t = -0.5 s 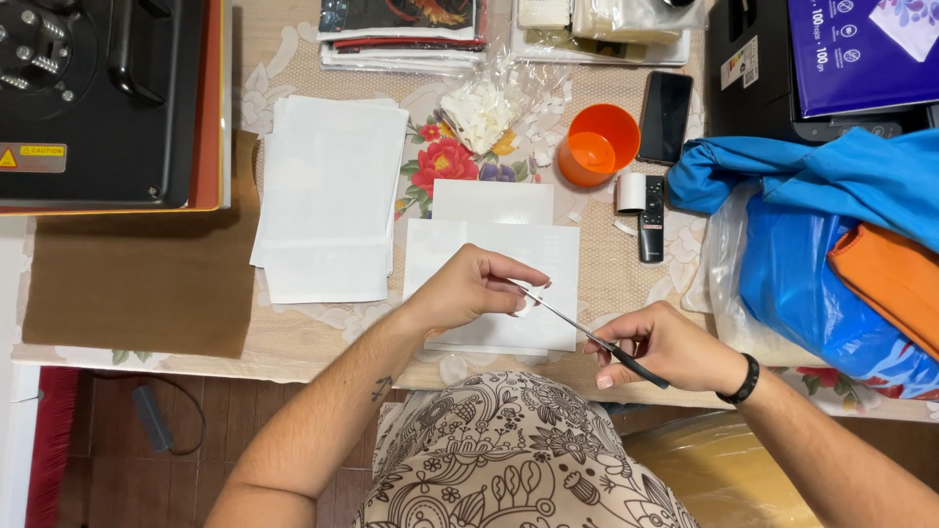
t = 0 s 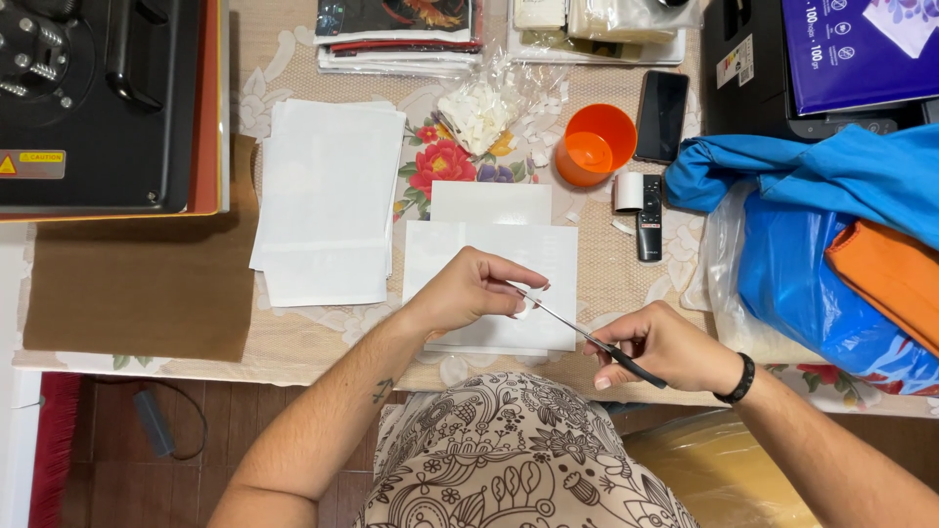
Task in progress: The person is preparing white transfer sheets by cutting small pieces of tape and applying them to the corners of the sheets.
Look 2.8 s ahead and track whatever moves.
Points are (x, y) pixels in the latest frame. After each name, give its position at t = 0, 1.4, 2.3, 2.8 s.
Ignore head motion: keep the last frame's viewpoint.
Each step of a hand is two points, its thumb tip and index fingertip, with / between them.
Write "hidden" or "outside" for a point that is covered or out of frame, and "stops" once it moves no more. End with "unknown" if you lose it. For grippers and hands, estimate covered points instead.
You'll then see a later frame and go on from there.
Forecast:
black-handled scissors: (597, 342) hidden hidden (582, 263)
small piece of white tape: (525, 299) (546, 271) (507, 277) (497, 279)
left hand: (518, 311)/(538, 279) (540, 275)/(539, 253) (487, 277)/(492, 273) (489, 280)/(493, 280)
right hand: (589, 386)/(594, 363) (562, 277)/(555, 270) (520, 286)/(519, 283) (503, 283)/(497, 288)

